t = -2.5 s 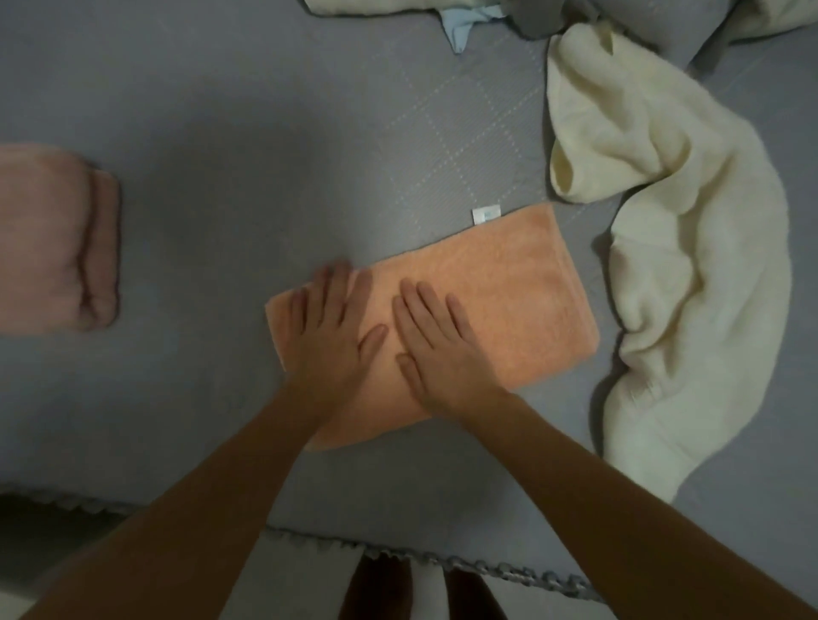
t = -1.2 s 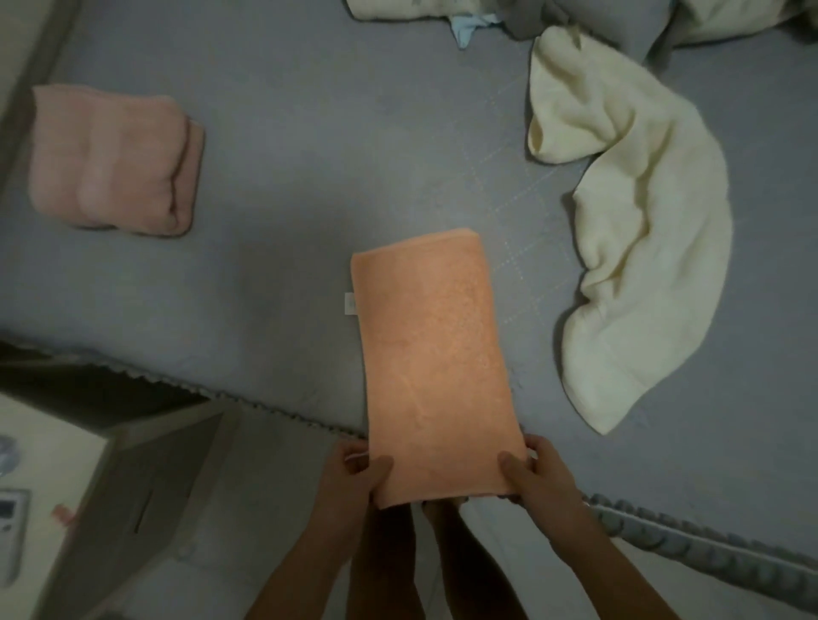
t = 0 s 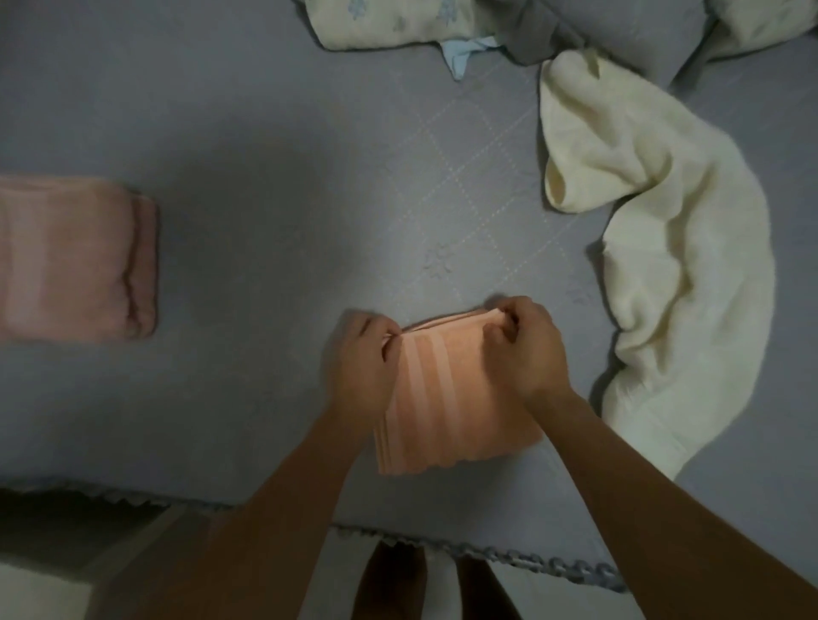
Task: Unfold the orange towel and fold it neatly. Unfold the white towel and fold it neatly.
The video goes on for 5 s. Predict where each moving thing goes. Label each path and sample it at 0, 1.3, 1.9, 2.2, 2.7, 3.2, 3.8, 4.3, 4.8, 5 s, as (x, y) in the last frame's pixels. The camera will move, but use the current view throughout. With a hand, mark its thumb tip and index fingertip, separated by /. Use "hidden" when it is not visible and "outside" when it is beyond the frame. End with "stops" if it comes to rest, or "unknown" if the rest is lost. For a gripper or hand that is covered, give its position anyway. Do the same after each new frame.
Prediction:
orange towel: (454, 394) (438, 393) (263, 337) (153, 262) (72, 264) hidden hidden (54, 251) stops
white towel: (677, 256) (677, 256) (677, 256) (677, 256) (677, 256) (647, 268) (576, 339) (604, 366) (569, 377) (601, 330)
left hand: (390, 346)/(395, 338) (413, 409)/(405, 429) (36, 346)/(57, 325) outside (64, 243)/(81, 234) (535, 341)/(538, 310) (581, 398)/(555, 371) (594, 359)/(585, 364) (512, 360)/(521, 354) (534, 211)/(535, 183)
right hand: (497, 329)/(494, 305) (513, 403)/(505, 415) (192, 336)/(205, 319) (45, 259)/(90, 263) (473, 345)/(483, 340) (678, 341)/(730, 331) (680, 390)/(678, 381) (762, 414)/(702, 391) (728, 445)/(695, 429) outside

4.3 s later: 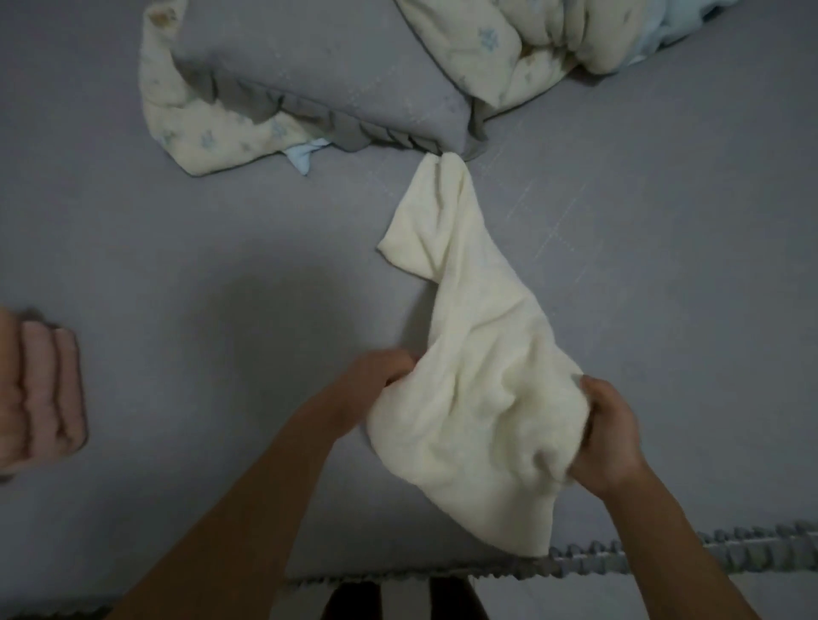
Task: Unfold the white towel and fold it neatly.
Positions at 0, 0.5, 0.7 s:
white towel: (479, 371) (459, 377) (452, 326)
left hand: (419, 373)/(428, 378) (327, 393)/(337, 387) (243, 300)/(250, 279)
right hand: (566, 383)/(534, 375) (553, 414)/(530, 408) (603, 323)/(574, 310)

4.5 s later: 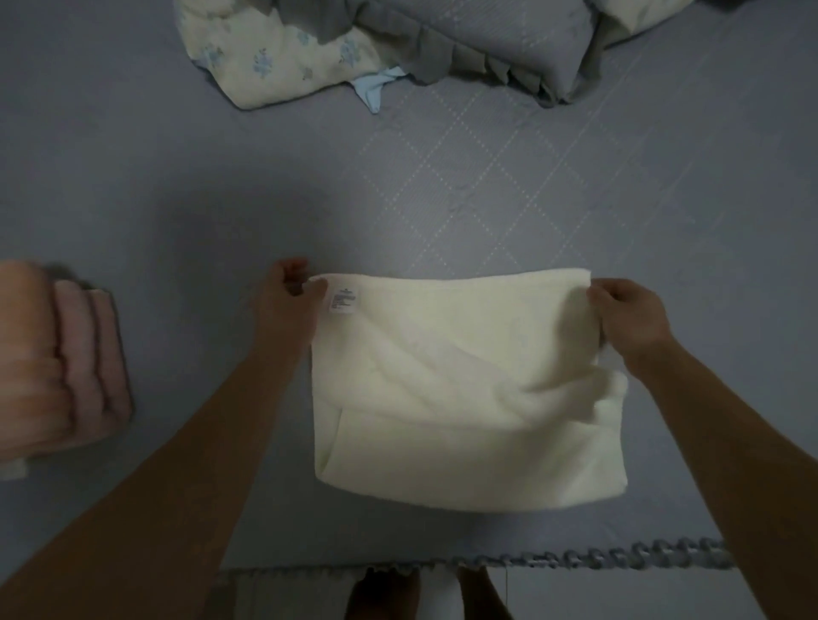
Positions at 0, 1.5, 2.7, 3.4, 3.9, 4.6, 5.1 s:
white towel: (463, 390) (469, 440) (463, 439) (462, 426) (461, 387) stops
left hand: (317, 281)/(308, 267) (350, 511)/(348, 517) (340, 376)/(333, 376) (314, 308)/(316, 311) (326, 259)/(321, 254) (362, 337)/(349, 295) (351, 532)/(366, 484)
right hand: (590, 291)/(583, 292) (611, 518)/(618, 533) (583, 394)/(587, 394) (574, 302)/(576, 305) (574, 249)/(576, 253) (557, 328)/(590, 282) (582, 500)/(565, 448)

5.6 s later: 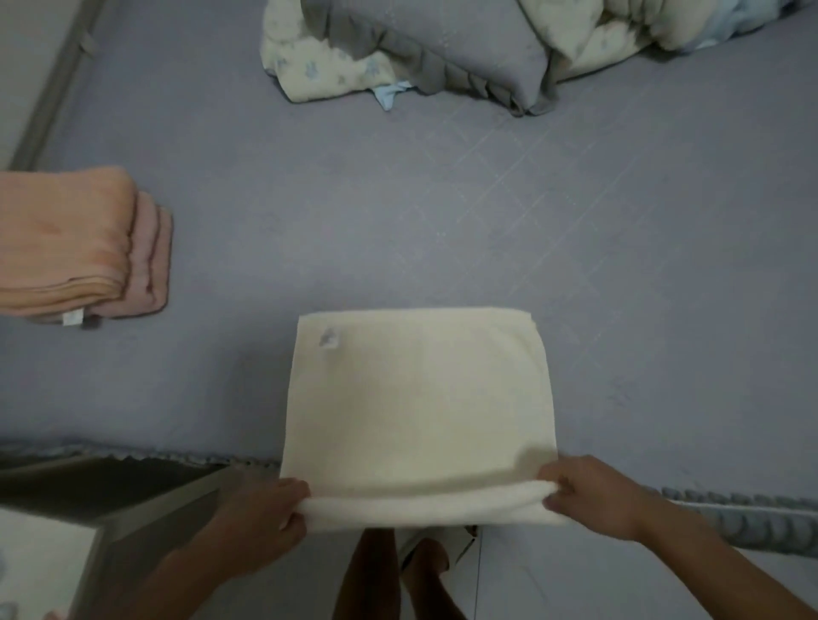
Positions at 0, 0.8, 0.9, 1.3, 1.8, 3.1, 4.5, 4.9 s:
white towel: (419, 415) (417, 380) (417, 380) (414, 258) (430, 264) (420, 367) (419, 297) (422, 313)
left hand: (295, 519)/(296, 512) (316, 338)/(300, 344) (324, 344)/(314, 348) (315, 261)/(308, 262) (337, 264)/(329, 256) (337, 421)/(342, 387) (400, 247)/(406, 219) (406, 275)/(400, 250)
right hand: (549, 500)/(547, 509) (517, 362)/(531, 367) (517, 365)/(530, 360) (519, 216)/(544, 205) (349, 288)/(358, 248) (481, 436)/(463, 407) (456, 269)/(476, 236) (451, 296)/(480, 266)

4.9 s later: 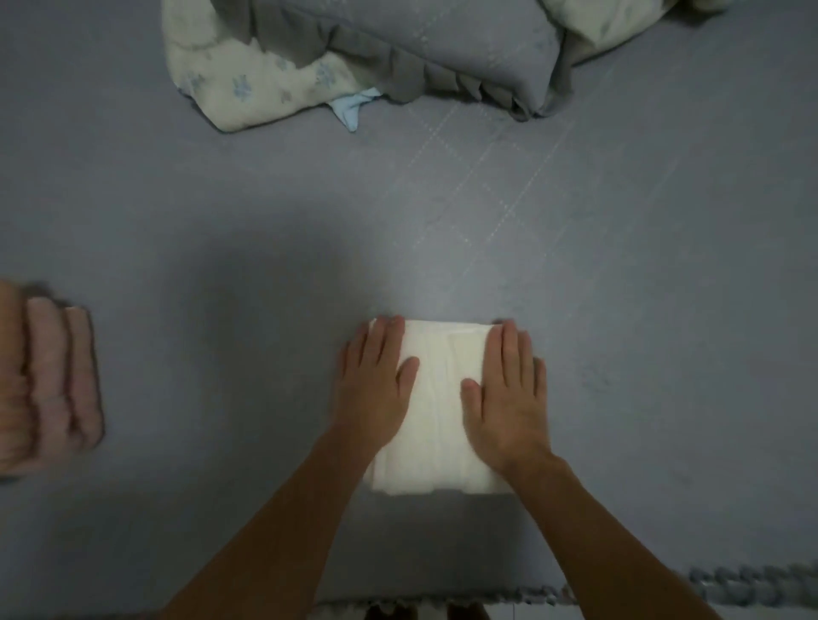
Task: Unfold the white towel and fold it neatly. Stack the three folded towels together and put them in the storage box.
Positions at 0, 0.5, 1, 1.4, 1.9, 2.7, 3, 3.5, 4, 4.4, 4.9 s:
orange towel: (13, 377) (13, 377) (13, 377) outside outside hidden hidden hidden hidden hidden outside
white towel: (438, 407) (429, 434) (359, 472) outside outside hidden hidden hidden hidden hidden outside
pink towel: (64, 377) (64, 377) (64, 377) hidden hidden hidden hidden hidden hidden hidden outside
left hand: (411, 361)/(397, 321) (407, 394)/(379, 369) (307, 442)/(330, 447) outside outside unknown
right hand: (472, 379)/(501, 333) (491, 433)/(491, 445) (391, 412)/(404, 418) outside outside/(28, 365) unknown

